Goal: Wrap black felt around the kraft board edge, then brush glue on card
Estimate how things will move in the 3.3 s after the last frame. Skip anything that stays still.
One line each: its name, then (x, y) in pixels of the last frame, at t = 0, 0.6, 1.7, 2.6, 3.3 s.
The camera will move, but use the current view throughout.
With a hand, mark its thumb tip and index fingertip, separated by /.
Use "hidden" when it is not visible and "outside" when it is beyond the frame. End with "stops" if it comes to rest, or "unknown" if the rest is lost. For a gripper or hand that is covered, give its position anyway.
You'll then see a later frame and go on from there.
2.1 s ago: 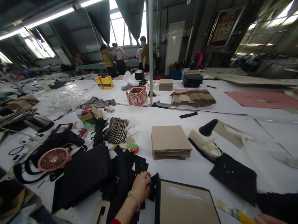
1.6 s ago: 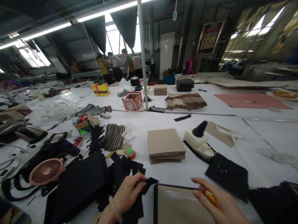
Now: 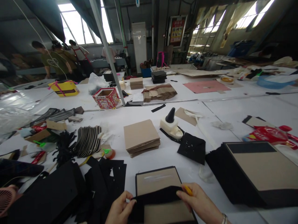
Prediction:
black felt strip: (157, 197) (159, 201) (163, 203) (156, 177) (157, 177)
yellow-handled glue brush: (188, 190) (186, 201) (193, 193) (181, 173) (180, 173)
left hand: (134, 198)/(132, 203) outside/(139, 192) (145, 202)/(143, 205) (140, 175)/(138, 184) (140, 174)/(138, 184)
right hand: (177, 192)/(186, 202) (173, 202)/(180, 214) (182, 195)/(193, 205) (175, 172)/(180, 178) (175, 172)/(180, 178)

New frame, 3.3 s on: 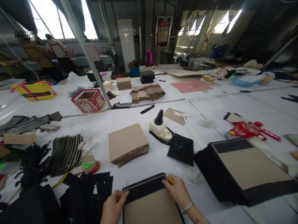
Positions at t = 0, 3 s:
yellow-handled glue brush: (170, 180) (185, 211)
black square panel: (26, 210) (147, 220)
left hand: (127, 190)/(125, 201) (123, 211)/(119, 219)
right hand: (165, 180)/(170, 186) (173, 217)/(177, 222)

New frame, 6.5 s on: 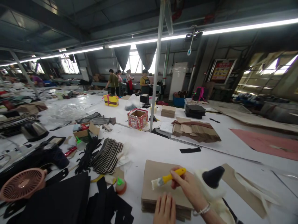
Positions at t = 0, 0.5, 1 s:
yellow-handled glue brush: (168, 178) (165, 160) (188, 173)
right hand: (172, 170)/(171, 173) (168, 154)/(168, 157) (186, 175)/(186, 178)

